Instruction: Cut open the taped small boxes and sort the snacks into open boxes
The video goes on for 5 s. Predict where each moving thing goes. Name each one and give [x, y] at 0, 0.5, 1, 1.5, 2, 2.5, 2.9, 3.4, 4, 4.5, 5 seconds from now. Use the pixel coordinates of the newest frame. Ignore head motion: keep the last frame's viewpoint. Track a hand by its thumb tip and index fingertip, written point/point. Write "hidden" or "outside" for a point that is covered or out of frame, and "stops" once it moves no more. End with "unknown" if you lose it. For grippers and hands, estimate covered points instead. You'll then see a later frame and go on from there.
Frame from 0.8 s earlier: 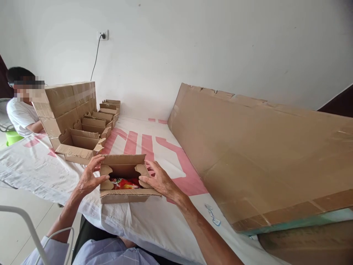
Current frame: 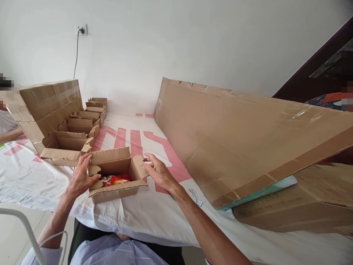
small cardboard box: [115, 177] [115, 178] [115, 179] [113, 179] [115, 182] [116, 186] stops
red snack packet: [115, 180] [115, 180] [115, 180] [115, 180] [115, 180] [115, 180] [115, 180] [111, 191] [109, 186] [111, 169] [109, 160]
left hand: [99, 173]/[95, 155] [95, 174]/[95, 153] [95, 173]/[96, 151] [82, 178]/[91, 178] [94, 180]/[95, 171] [102, 185]/[98, 162] [99, 206]/[97, 165] [97, 208]/[97, 166] [100, 207]/[96, 163] [91, 182]/[90, 159] [102, 171]/[104, 153]
right hand: [145, 164]/[141, 154] [136, 172]/[132, 165] [138, 173]/[132, 164] [138, 174]/[133, 165] [137, 174]/[133, 166] [135, 196]/[136, 165] [136, 200]/[137, 175] [127, 192]/[122, 189] [123, 176]/[124, 182] [133, 154]/[128, 163] [123, 146]/[121, 137]

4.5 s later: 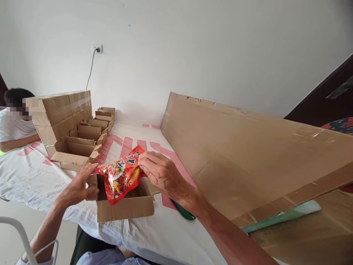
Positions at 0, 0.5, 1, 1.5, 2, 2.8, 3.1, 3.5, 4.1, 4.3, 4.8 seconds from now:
red snack packet: [121, 175] [123, 167] [121, 161] [118, 168] [116, 163] [119, 165] [119, 164] [121, 161] [119, 156] stops
left hand: [100, 187]/[100, 164] [114, 176]/[115, 160] [112, 172]/[109, 159] [110, 167]/[106, 173] [107, 163]/[106, 167] [107, 160]/[102, 165] [108, 159]/[100, 165] [109, 157]/[102, 163] [106, 154]/[101, 159] stops
right hand: [144, 163]/[138, 171] [134, 154]/[132, 146] [123, 156]/[121, 158] [124, 157]/[123, 157] [123, 161]/[121, 162] [124, 158]/[128, 164] [125, 160]/[125, 164] [124, 162]/[128, 166] [127, 159]/[120, 161] [123, 163]/[119, 162] [125, 164]/[120, 163]

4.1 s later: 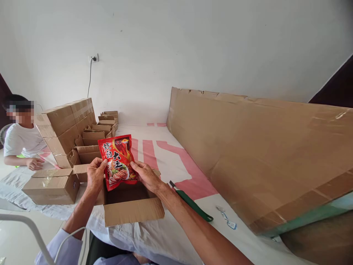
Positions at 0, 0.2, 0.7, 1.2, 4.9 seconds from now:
red snack packet: [118, 161] [118, 161] [117, 161] [120, 159] [158, 164]
left hand: [109, 159]/[105, 165] [108, 159]/[104, 165] [108, 161]/[104, 165] [105, 162]/[103, 163] [88, 183]/[84, 178]
right hand: [129, 163]/[124, 165] [126, 167]/[123, 165] [128, 168]/[124, 166] [131, 166]/[128, 164] [164, 173]/[163, 172]

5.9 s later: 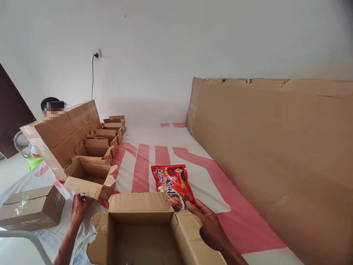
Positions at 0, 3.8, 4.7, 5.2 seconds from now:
red snack packet: [173, 187] [166, 186] [60, 196] [61, 189]
open cardboard box: [97, 150] [104, 139] stops
right hand: [185, 200]/[180, 200] [183, 199]/[180, 199] [115, 174]/[118, 175] [99, 180]/[100, 181]

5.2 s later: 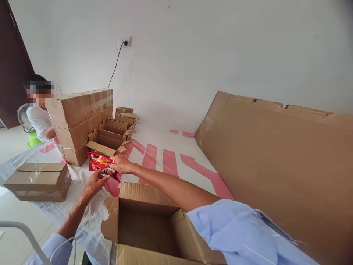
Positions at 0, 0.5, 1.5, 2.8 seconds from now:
small cardboard box: [150, 228] [150, 228] [139, 211] [93, 168]
red snack packet: [101, 163] [102, 155] [136, 160] [136, 160]
left hand: [110, 175]/[106, 176] [107, 162]/[99, 160] [102, 164]/[100, 161] [97, 188]/[97, 183]
right hand: [110, 166]/[111, 167] [113, 164]/[111, 162] [146, 190]/[141, 177] [110, 174]/[107, 170]

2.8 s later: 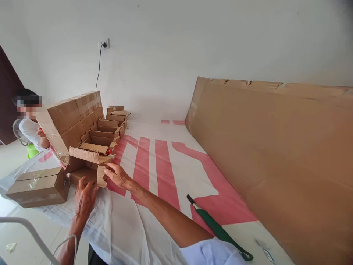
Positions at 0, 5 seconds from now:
small cardboard box: [88, 169] [89, 160]
right hand: [102, 172]/[100, 169] [118, 132]/[121, 136]

